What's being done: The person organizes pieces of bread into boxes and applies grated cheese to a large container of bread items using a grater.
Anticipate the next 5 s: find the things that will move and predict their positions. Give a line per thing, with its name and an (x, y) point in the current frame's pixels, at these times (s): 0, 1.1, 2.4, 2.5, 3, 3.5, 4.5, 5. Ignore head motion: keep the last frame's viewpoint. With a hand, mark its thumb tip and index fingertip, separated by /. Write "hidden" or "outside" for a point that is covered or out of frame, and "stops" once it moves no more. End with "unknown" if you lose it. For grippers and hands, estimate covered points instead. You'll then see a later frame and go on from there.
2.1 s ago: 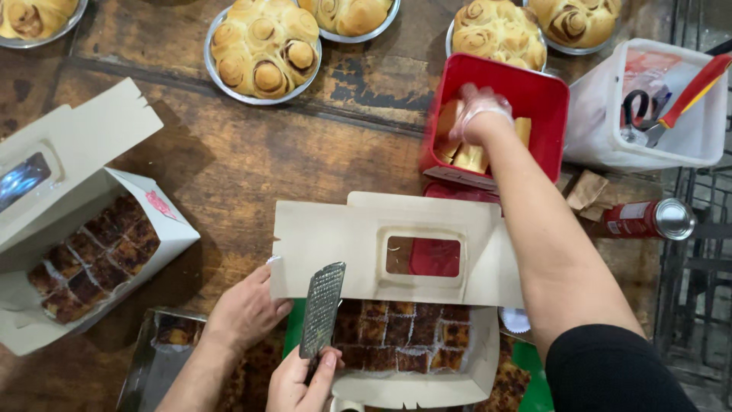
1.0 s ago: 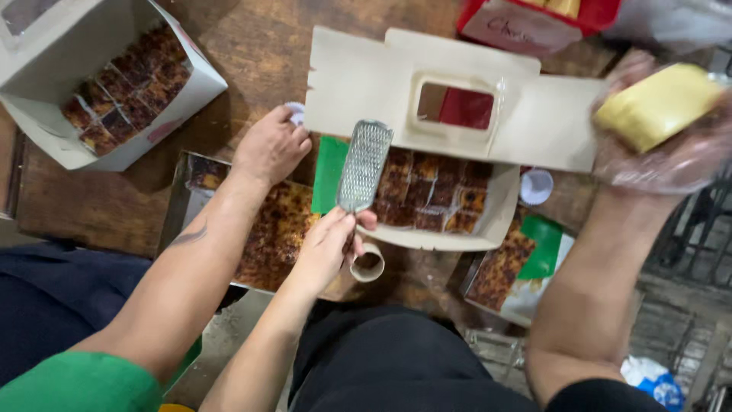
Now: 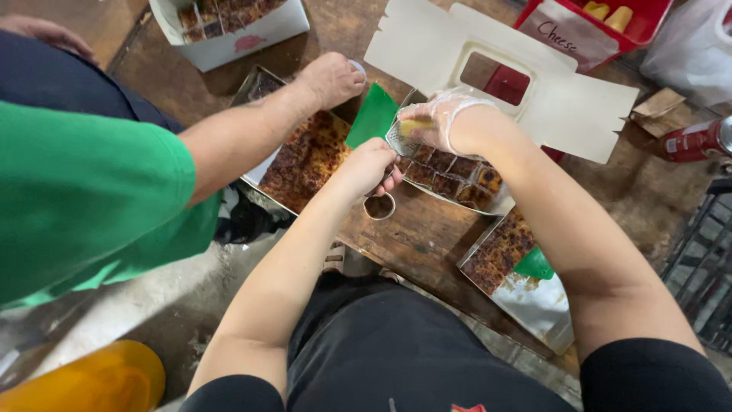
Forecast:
metal hand grater: (399, 137) (406, 124) (398, 144) (402, 153) (425, 131) (470, 125) (445, 168) (467, 177)
yellow cheese block: (416, 126) (433, 89) (413, 98) (407, 109) (439, 72) (486, 72) (460, 125) (487, 135)
left hand: (392, 153)/(395, 158) (390, 145)/(392, 150) (395, 157)/(401, 164) (396, 166)/(400, 172) (413, 145)/(419, 151) (456, 136)/(460, 145) (430, 177)/(435, 183) (451, 186)/(455, 193)
right hand: (406, 139)/(398, 120) (415, 94)/(415, 61) (387, 110)/(403, 74) (388, 120)/(399, 84) (417, 94)/(427, 59) (462, 88)/(481, 50) (436, 138)/(452, 109) (465, 148)/(479, 121)

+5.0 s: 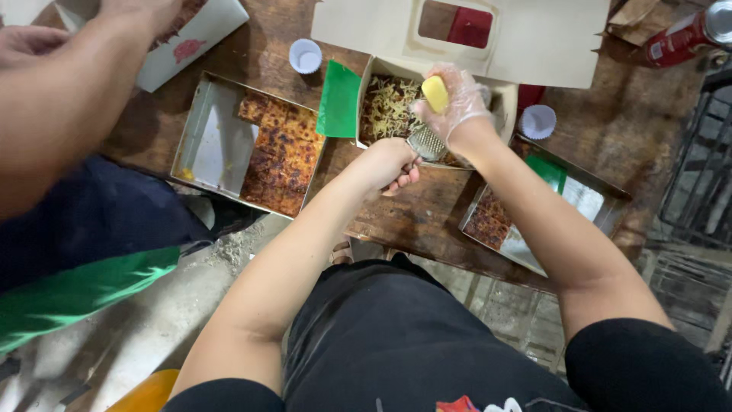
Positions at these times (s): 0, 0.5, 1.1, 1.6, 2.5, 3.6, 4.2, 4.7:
metal hand grater: (426, 143) (451, 151) (471, 119) (461, 108) (488, 119) (387, 119) (388, 138) (412, 121)
yellow cheese block: (435, 94) (459, 107) (493, 56) (474, 52) (511, 63) (401, 70) (397, 91) (488, 83)
left hand: (412, 156)/(418, 162) (440, 160)/(446, 167) (451, 136)/(456, 143) (450, 120)/(453, 127) (470, 131)/(473, 140) (373, 133)/(377, 140) (372, 156)/(377, 164) (386, 150)/(392, 158)
right hand: (416, 113)/(423, 81) (438, 120)/(453, 91) (466, 83)/(478, 52) (453, 69)/(470, 33) (489, 76)/(503, 42) (381, 85)/(394, 64) (380, 114)/(378, 87) (475, 80)/(491, 54)

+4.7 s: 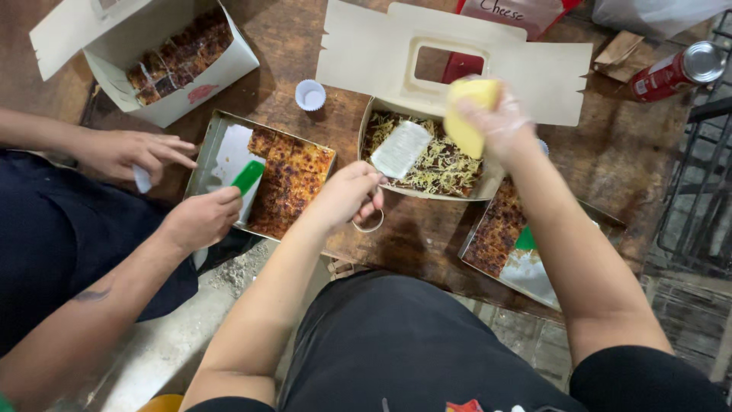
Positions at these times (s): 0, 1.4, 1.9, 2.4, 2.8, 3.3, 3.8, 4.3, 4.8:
metal hand grater: (400, 150) (429, 144) (417, 138) (386, 120) (505, 163) (449, 160) (396, 141) (367, 127) (366, 111)
yellow cheese block: (469, 114) (445, 138) (524, 133) (551, 221) (627, 232) (591, 144) (413, 160) (369, 150) (386, 103)
left hand: (377, 178)/(383, 184) (415, 153)/(414, 161) (384, 155)/(384, 163) (361, 146)/(362, 151) (461, 189)/(454, 173) (436, 200)/(436, 201) (383, 179)/(389, 186) (353, 161)/(358, 165) (350, 119)/(353, 129)
right hand: (457, 112)/(471, 88) (447, 148)/(436, 125) (535, 133)/(565, 103) (573, 227)/(591, 204) (648, 234)/(654, 214) (616, 144)/(606, 124) (423, 185)/(411, 161) (374, 168)/(349, 142) (394, 124)/(371, 100)

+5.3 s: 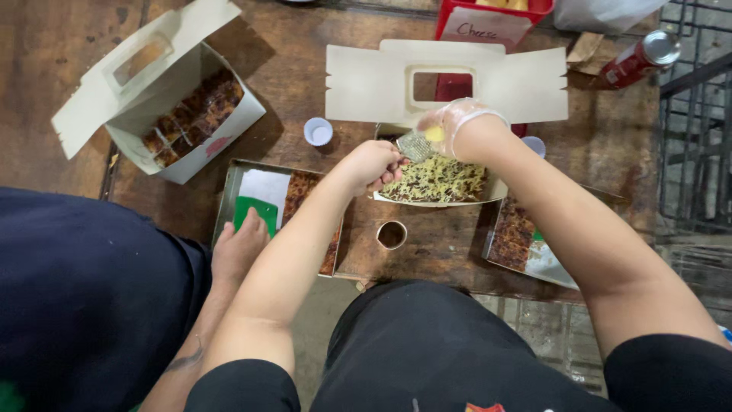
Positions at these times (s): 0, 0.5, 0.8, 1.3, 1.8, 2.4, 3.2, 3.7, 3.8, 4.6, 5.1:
metal hand grater: (413, 147) (455, 157) (450, 156) (446, 168) (400, 183) (439, 192) (432, 169) (403, 167) (392, 161) (442, 150) (598, 149)
yellow cheese block: (435, 134) (464, 148) (463, 151) (466, 163) (424, 174) (462, 180) (461, 154) (491, 158) (504, 158) (618, 189) (662, 174)
left hand: (399, 155)/(404, 164) (443, 163)/(446, 172) (438, 160)/(442, 171) (431, 172)/(434, 183) (382, 191)/(388, 199) (423, 197)/(427, 206) (411, 184)/(416, 193) (375, 188)/(381, 195) (373, 187)/(379, 194) (415, 184)/(409, 178) (571, 194)/(563, 179)
right hand: (441, 150)/(418, 132) (468, 158)/(454, 140) (476, 158)/(454, 140) (464, 171)/(451, 157) (424, 185)/(408, 173) (456, 189)/(448, 180) (453, 169)/(444, 151) (481, 165)/(484, 140) (493, 170)/(495, 144) (634, 189)/(627, 164) (698, 167)/(681, 155)

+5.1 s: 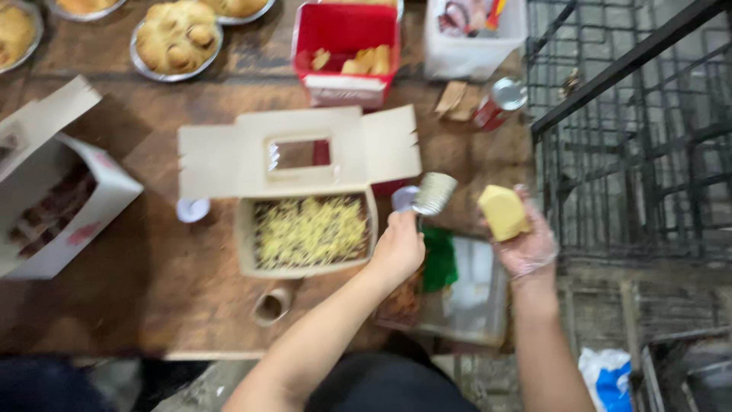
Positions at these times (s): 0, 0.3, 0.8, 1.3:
metal hand grater: (432, 195) (423, 171) (422, 154) hidden
yellow cheese block: (503, 212) (490, 186) (429, 130) hidden
left hand: (421, 240)/(414, 224) (441, 212)/(411, 193) (446, 196)/(425, 177) (457, 222)/(438, 194)
right hand: (531, 203)/(518, 190) (513, 177)/(502, 162) (429, 132)/(425, 113) (431, 129)/(426, 118)

